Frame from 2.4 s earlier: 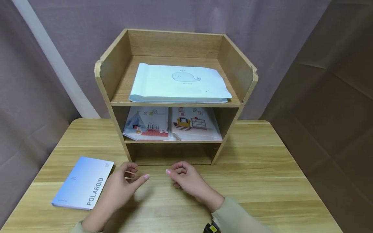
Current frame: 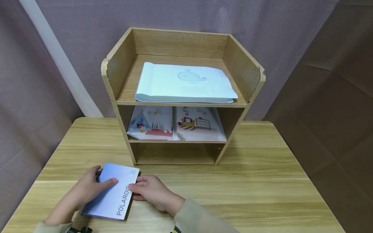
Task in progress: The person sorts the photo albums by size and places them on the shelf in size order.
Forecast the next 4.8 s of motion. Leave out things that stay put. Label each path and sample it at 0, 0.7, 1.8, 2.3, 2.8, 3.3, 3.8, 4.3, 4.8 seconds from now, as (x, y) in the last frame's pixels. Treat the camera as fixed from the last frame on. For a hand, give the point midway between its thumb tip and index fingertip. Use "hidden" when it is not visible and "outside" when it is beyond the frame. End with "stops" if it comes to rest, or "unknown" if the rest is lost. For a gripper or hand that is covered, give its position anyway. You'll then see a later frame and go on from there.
blue and white Polaroid photo album: (112, 191) (132, 193) (157, 176) (161, 172) (163, 163) (162, 161) (159, 158) (157, 156) (156, 153)
left hand: (116, 172) (129, 177) (150, 162) (153, 166) (158, 173) (155, 170) (152, 167) stops
right hand: (137, 184) (153, 182) (173, 179) (176, 176) (178, 167) (174, 169) (172, 175) (171, 171) (170, 168)

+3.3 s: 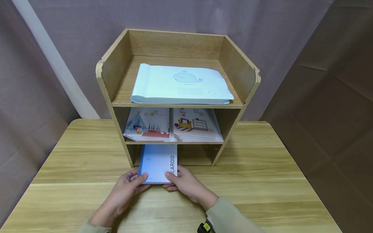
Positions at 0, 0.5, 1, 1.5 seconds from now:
blue and white Polaroid photo album: (159, 162) (156, 159) (154, 158) (153, 154)

